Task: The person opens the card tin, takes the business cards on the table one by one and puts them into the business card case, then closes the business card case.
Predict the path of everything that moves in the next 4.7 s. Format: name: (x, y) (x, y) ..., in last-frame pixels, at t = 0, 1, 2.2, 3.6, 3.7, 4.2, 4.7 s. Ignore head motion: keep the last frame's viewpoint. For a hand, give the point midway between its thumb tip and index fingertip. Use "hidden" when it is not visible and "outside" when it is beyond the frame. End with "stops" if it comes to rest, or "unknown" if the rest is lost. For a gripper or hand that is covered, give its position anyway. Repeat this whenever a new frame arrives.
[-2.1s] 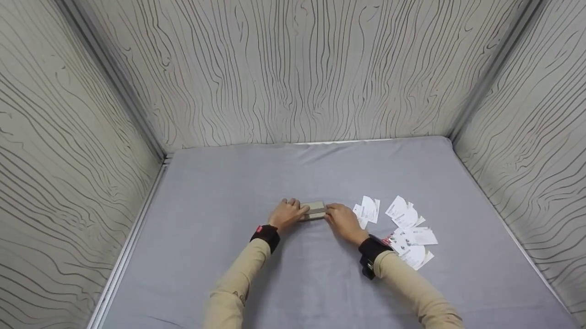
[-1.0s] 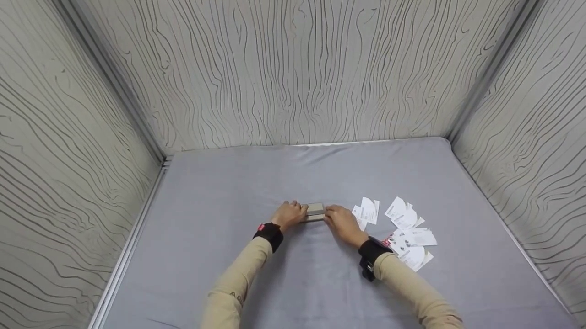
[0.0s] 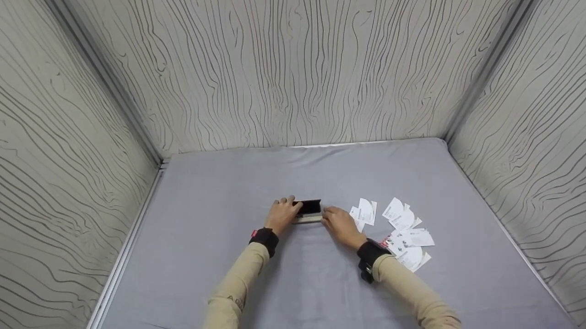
right hand: (330, 226) (329, 226) (335, 223) (364, 218) (365, 218) stops

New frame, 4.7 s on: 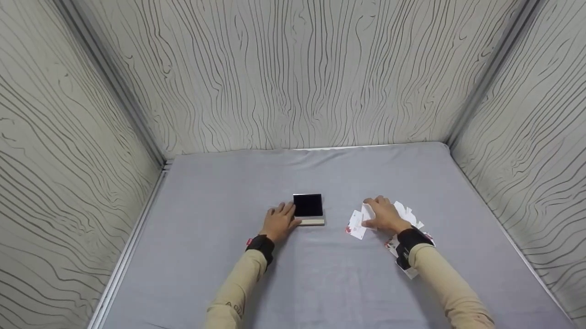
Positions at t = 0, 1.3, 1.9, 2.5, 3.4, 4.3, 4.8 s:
white business card: (369, 215) (369, 214) (369, 213) (361, 210) (334, 207) (315, 208) (310, 208)
right hand: (370, 221) (372, 219) (374, 209) (365, 204) (346, 206) (331, 208) (327, 212)

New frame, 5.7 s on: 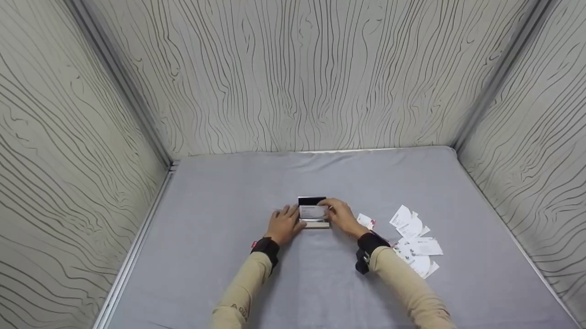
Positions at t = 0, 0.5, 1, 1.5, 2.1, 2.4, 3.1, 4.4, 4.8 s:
right hand: (329, 216) (329, 216) (329, 220) (328, 221) (328, 220) (330, 220) (350, 226) (366, 230) (366, 228)

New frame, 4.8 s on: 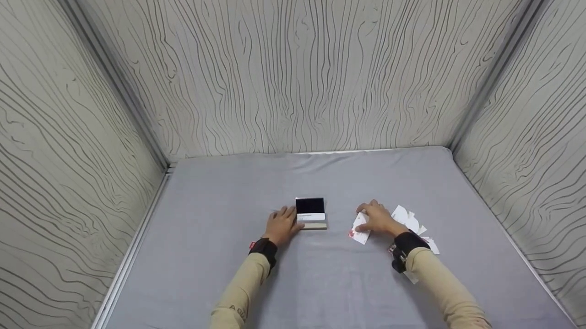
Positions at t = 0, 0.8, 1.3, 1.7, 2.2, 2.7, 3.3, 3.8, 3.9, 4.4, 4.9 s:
white business card with red corners: (361, 228) (357, 224) (347, 219) (338, 216) (329, 212) (319, 211) (311, 210) stops
right hand: (363, 229) (360, 216) (353, 212) (348, 210) (344, 208) (337, 210) (330, 212) (329, 215) stops

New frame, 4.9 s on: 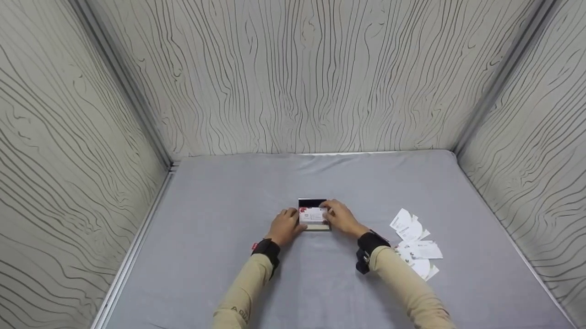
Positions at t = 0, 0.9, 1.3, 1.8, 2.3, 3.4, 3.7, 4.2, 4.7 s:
right hand: (329, 218) (329, 225) (329, 225) (329, 224) (339, 222) (384, 232) (390, 233) (402, 234) (408, 235)

